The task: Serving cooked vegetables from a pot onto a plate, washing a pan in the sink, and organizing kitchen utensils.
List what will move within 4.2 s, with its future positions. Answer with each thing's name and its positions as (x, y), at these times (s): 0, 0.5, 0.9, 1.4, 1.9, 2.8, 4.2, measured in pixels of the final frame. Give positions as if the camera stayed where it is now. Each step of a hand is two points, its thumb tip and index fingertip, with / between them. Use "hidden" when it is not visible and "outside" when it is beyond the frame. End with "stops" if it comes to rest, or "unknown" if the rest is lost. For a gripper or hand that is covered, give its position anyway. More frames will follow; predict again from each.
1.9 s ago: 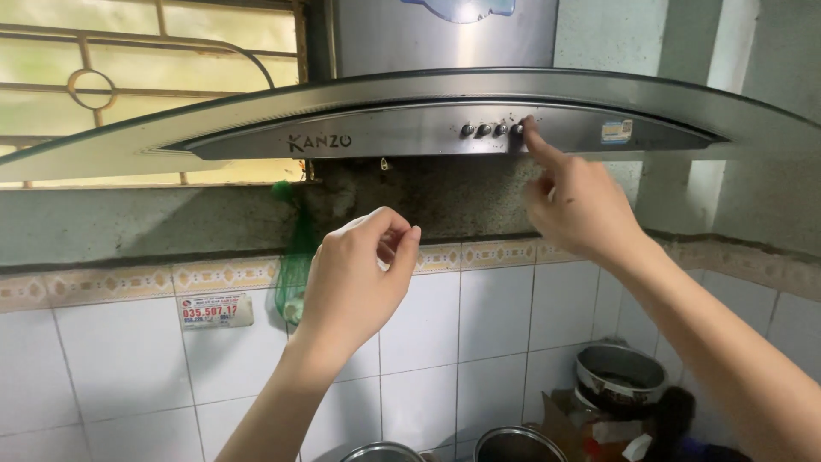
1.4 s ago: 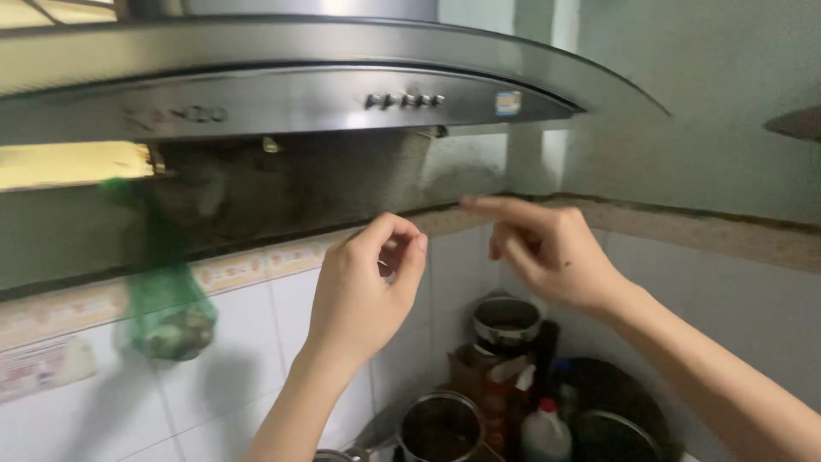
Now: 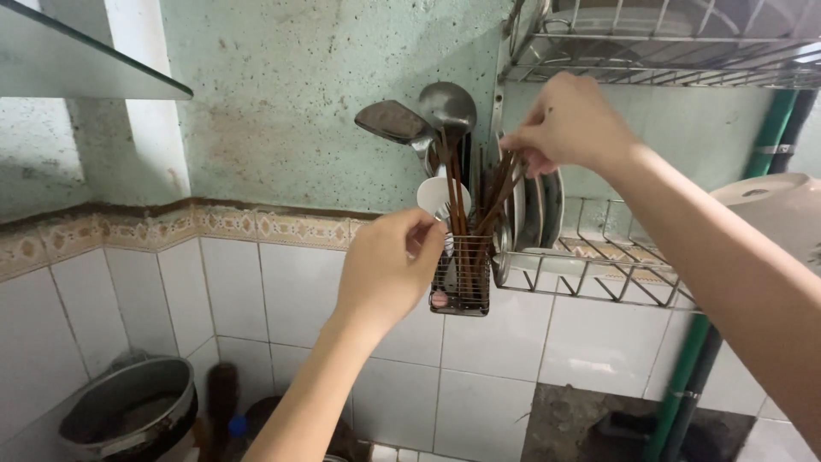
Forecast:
bunch of wooden chopsticks: (494, 205) (505, 183) (505, 202) (499, 193) (492, 195) (500, 207) (360, 245)
left hand: (442, 228)/(438, 232) (508, 196)/(494, 182) (502, 192)/(488, 187) (492, 173)/(484, 175) (491, 167)/(482, 169) (487, 199)/(478, 190) (370, 250)/(372, 266)
right hand: (507, 140)/(524, 149) (521, 112)/(521, 111) (492, 152)/(498, 130) (507, 147)/(503, 149) (492, 165)/(487, 166) (496, 169)/(489, 166) (448, 213)/(425, 197)

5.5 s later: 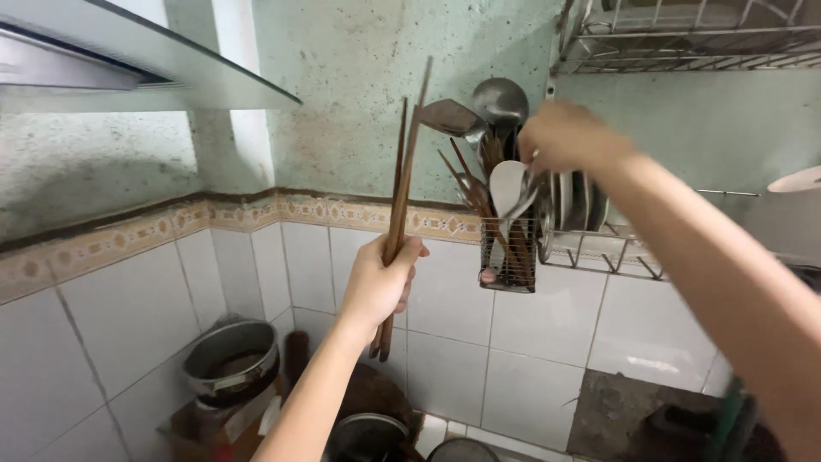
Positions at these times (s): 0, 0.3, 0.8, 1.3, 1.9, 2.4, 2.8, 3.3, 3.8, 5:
bunch of wooden chopsticks: (396, 225) (364, 261) outside hidden hidden hidden hidden hidden hidden hidden
small metal spoons: (520, 209) (500, 215) outside outside hidden hidden hidden hidden hidden hidden
left hand: (417, 241)/(423, 258) (385, 285)/(395, 298) outside unknown
right hand: (533, 175)/(529, 164) (554, 193)/(546, 180) outside outside unknown

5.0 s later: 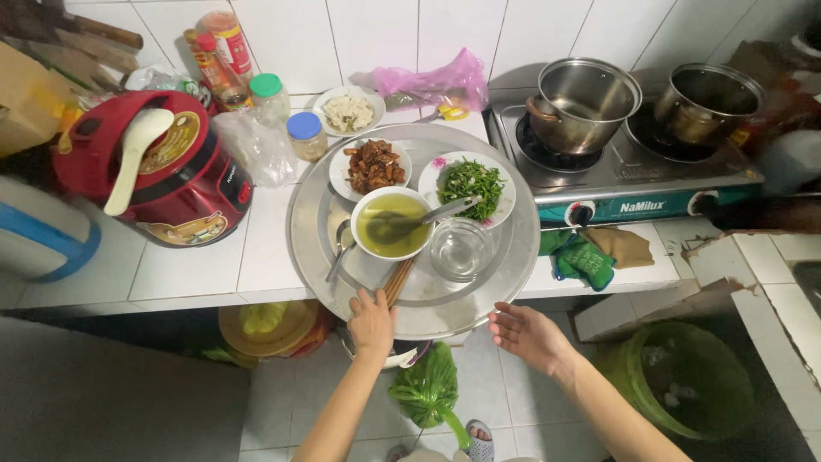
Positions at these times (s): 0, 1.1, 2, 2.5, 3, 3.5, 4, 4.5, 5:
bunch of wooden chopsticks: (395, 285) (382, 301) (382, 301) hidden hidden hidden hidden hidden hidden
left hand: (396, 311)/(378, 296) (338, 290)/(340, 289) (668, 355)/(658, 352) outside outside outside outside outside outside
right hand: (515, 308)/(496, 306) (527, 296)/(527, 295) outside/(816, 461) outside outside outside outside outside outside

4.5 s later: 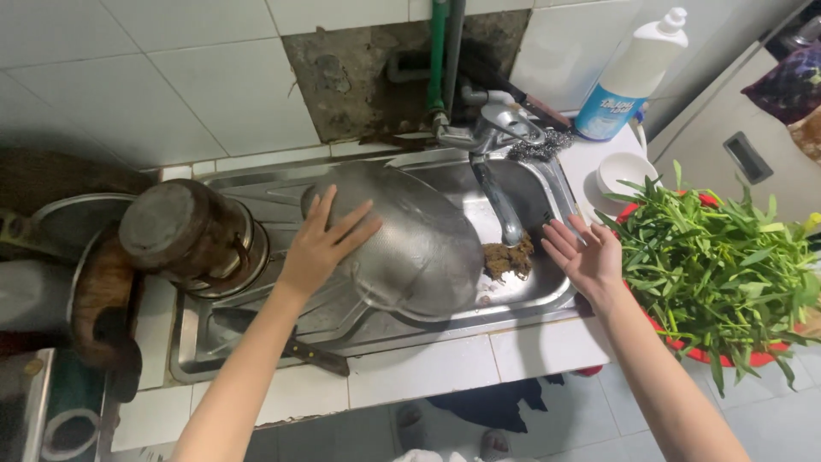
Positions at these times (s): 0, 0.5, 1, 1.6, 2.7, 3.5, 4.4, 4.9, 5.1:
large steel mesh colander: (398, 241) (389, 267) (401, 220) (453, 242) hidden hidden hidden hidden hidden
left hand: (349, 235)/(380, 223) (336, 251)/(375, 241) (282, 259)/(280, 208) (320, 291)/(301, 263) unknown
right hand: (592, 223)/(569, 216) (589, 222)/(561, 213) (570, 230)/(549, 224) (569, 242)/(561, 210) unknown

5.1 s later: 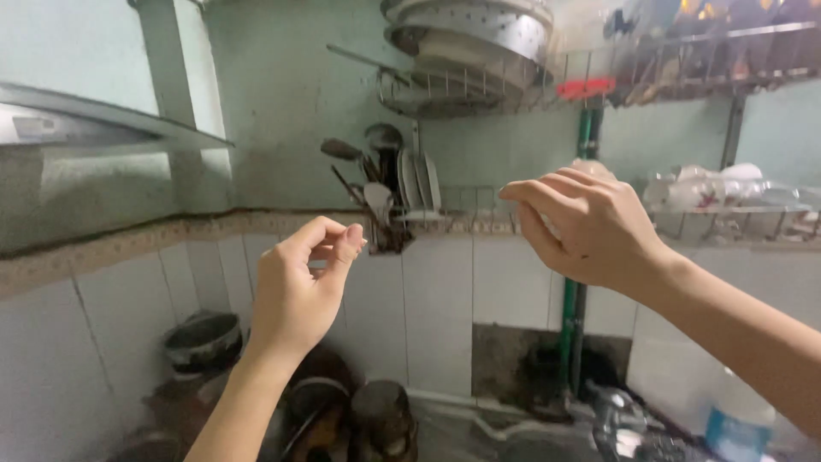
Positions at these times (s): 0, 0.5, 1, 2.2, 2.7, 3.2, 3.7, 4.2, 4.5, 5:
left hand: (358, 230)/(353, 247) outside outside/(725, 461) (536, 413)/(524, 437) outside unknown
right hand: (522, 207)/(509, 197) outside/(565, 438) outside/(653, 424) (671, 459)/(655, 452) outside unknown

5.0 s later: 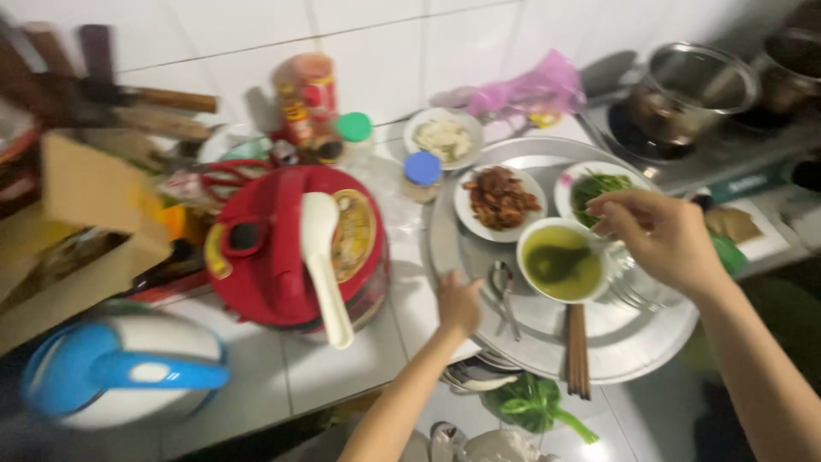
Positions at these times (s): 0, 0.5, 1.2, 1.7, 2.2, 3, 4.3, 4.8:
left hand: (473, 290)/(480, 280) (452, 309)/(449, 286) outside outside outside outside outside outside
right hand: (609, 214)/(597, 203) (604, 243)/(592, 234) (460, 31)/(449, 26) outside outside outside outside outside

